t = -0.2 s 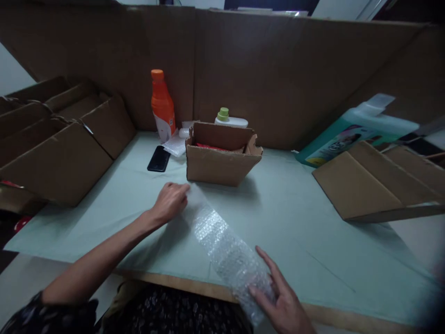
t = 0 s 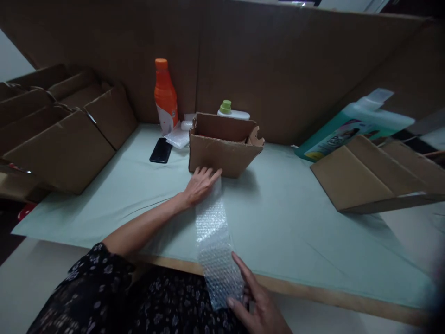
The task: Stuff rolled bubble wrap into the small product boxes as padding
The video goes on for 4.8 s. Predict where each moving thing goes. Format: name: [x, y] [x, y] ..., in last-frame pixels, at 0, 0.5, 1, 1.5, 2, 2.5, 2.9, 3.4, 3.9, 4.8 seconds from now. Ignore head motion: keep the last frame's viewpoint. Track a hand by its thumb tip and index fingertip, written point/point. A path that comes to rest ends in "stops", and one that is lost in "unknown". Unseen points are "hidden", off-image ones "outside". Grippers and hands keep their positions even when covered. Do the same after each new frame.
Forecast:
small cardboard box with red packets: [222, 151] [222, 151] [222, 151] [222, 151] [222, 151] [222, 151] [222, 151] [229, 146] [216, 170] [215, 174]
long bubble wrap strip: [214, 243] [201, 226] [205, 209] [201, 199] [198, 199] [201, 205] [206, 203] [252, 173] [242, 133] [179, 133]
left hand: [210, 184]/[219, 175] [186, 254]/[196, 226] [193, 239]/[194, 210] [194, 232]/[200, 210] [192, 216]/[191, 199] [194, 216]/[180, 197] [199, 218]/[192, 200] [199, 146]/[208, 141] [181, 183]/[194, 180] [182, 187]/[194, 179]
right hand: [232, 296]/[228, 256] [238, 276]/[225, 238] [217, 243]/[206, 238] [211, 235]/[203, 228] [209, 226]/[202, 219] [214, 223]/[210, 223] [214, 230]/[214, 204] [262, 197]/[260, 191] [263, 154]/[257, 144] [192, 165]/[192, 171]

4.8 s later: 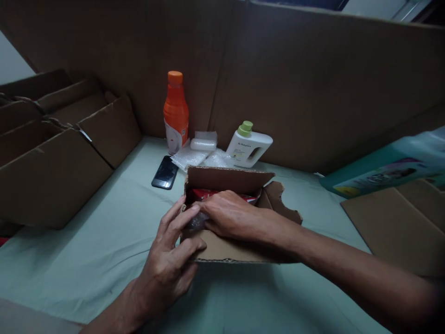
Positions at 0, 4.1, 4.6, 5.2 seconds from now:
small cardboard box with cracker bag: [54, 176] [148, 250] [226, 199] [227, 200]
short bubble wrap strip: [219, 160] [219, 160] [241, 167] [275, 178]
left hand: [188, 251]/[207, 248] [101, 287]/[93, 246] [186, 215]/[179, 188] [181, 225]/[176, 207]
right hand: [203, 214]/[202, 222] [194, 288]/[193, 243] [258, 222]/[251, 215] [270, 178]/[268, 177]

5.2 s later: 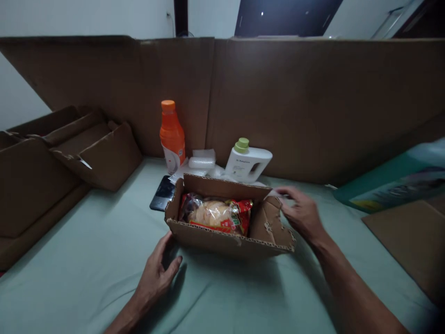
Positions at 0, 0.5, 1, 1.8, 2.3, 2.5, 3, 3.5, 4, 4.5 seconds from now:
small cardboard box with cracker bag: [226, 223] [222, 228] [231, 211] stops
short bubble wrap strip: [277, 196] [289, 279] [288, 280] outside outside outside [208, 316] [212, 305] [210, 314] [216, 327]
left hand: [178, 253]/[173, 231] [180, 249]/[175, 223] [195, 236]/[186, 206] outside/[208, 286] outside/[185, 288] outside/[193, 333] outside/[177, 312] outside outside/[205, 310] [197, 314]/[209, 274]
right hand: [271, 197]/[269, 195] [274, 275]/[267, 248] [272, 248]/[266, 228] [257, 297]/[255, 321] [223, 314]/[214, 291] [225, 298]/[212, 278] outside/[218, 315] outside outside/[215, 333] [224, 321]/[225, 311]

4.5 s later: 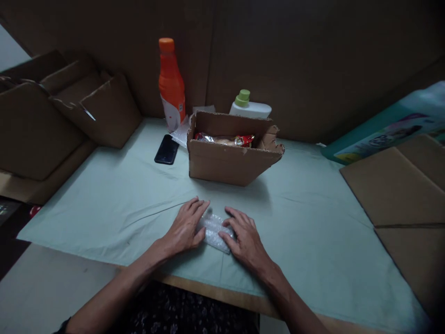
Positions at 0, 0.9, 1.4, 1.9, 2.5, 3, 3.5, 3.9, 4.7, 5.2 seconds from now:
small cardboard box with cracker bag: [232, 153] [235, 155] [234, 144] [257, 165] [217, 186] [366, 189] [336, 165] stops
short bubble wrap strip: [216, 232] [312, 137] [251, 154] [251, 154] [251, 154] hidden hidden hidden hidden hidden
small cardboard box with tissue packs: [101, 111] [101, 111] [101, 111] [101, 111] [101, 111] [101, 111] [101, 111] [101, 111] [95, 144] [89, 195]
left hand: [202, 228]/[211, 204] [208, 165]/[216, 165] [202, 166]/[203, 140] [223, 192]/[209, 162] [190, 203]/[176, 178] [232, 213]/[226, 186] [222, 226]/[226, 212] [172, 176]/[173, 162] [60, 159]/[59, 161] [72, 227]/[69, 219]
right hand: [221, 231]/[222, 227] [343, 142]/[338, 132] [280, 154]/[268, 151] [277, 191]/[278, 188] [244, 235]/[271, 186] [344, 210]/[419, 210] [358, 223]/[378, 218] [219, 204]/[215, 195] [212, 203]/[208, 193] [147, 205]/[141, 180]

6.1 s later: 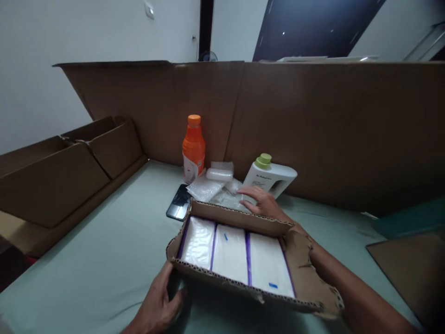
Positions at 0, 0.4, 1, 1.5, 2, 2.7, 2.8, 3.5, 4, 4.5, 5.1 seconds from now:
small cardboard box with tissue packs: [240, 264] [238, 263] [238, 262] [232, 268] [246, 274] [266, 263] stops
wide bubble wrap sheet: [205, 188] [205, 190] [239, 157] outside outside outside [249, 322] [218, 329] outside outside outside
left hand: [185, 284]/[185, 255] [184, 282]/[185, 269] [182, 281]/[182, 256] [177, 279]/[172, 246] [194, 266]/[194, 248] [195, 316]/[203, 315] [187, 309]/[198, 308] outside/[201, 318] outside/[207, 308] [203, 262]/[197, 227] [201, 314]/[211, 279]
right hand: [242, 199]/[235, 194] [217, 184]/[212, 185] [256, 156]/[252, 162] outside [280, 304]/[277, 280] outside outside outside outside [299, 287]/[295, 275] [266, 315]/[262, 285]

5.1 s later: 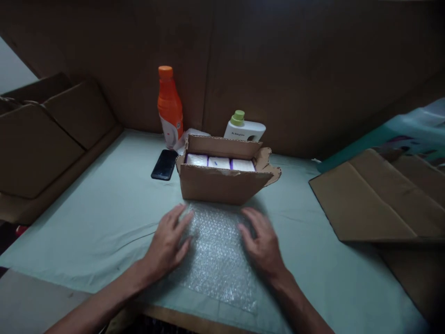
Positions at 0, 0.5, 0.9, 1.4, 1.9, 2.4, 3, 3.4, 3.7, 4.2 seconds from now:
wide bubble wrap sheet: [216, 255] [217, 251] [208, 256] [207, 249] [210, 255] [214, 256] [223, 163] [227, 161] [230, 162] [218, 157]
left hand: [189, 234]/[195, 210] [194, 269]/[200, 238] [171, 269]/[185, 259] [173, 251]/[175, 226] [175, 248]/[175, 245] [171, 243]/[172, 237] [187, 153]/[198, 151] [201, 148]/[200, 147] [220, 150]/[208, 163] [192, 190]/[187, 169]
right hand: [234, 225]/[233, 209] [259, 294]/[251, 263] [246, 279]/[237, 268] [232, 237]/[233, 219] [235, 246]/[236, 234] [256, 254]/[249, 256] [249, 164]/[249, 169] [259, 141]/[267, 145] [249, 152]/[255, 168] [240, 189]/[244, 181]

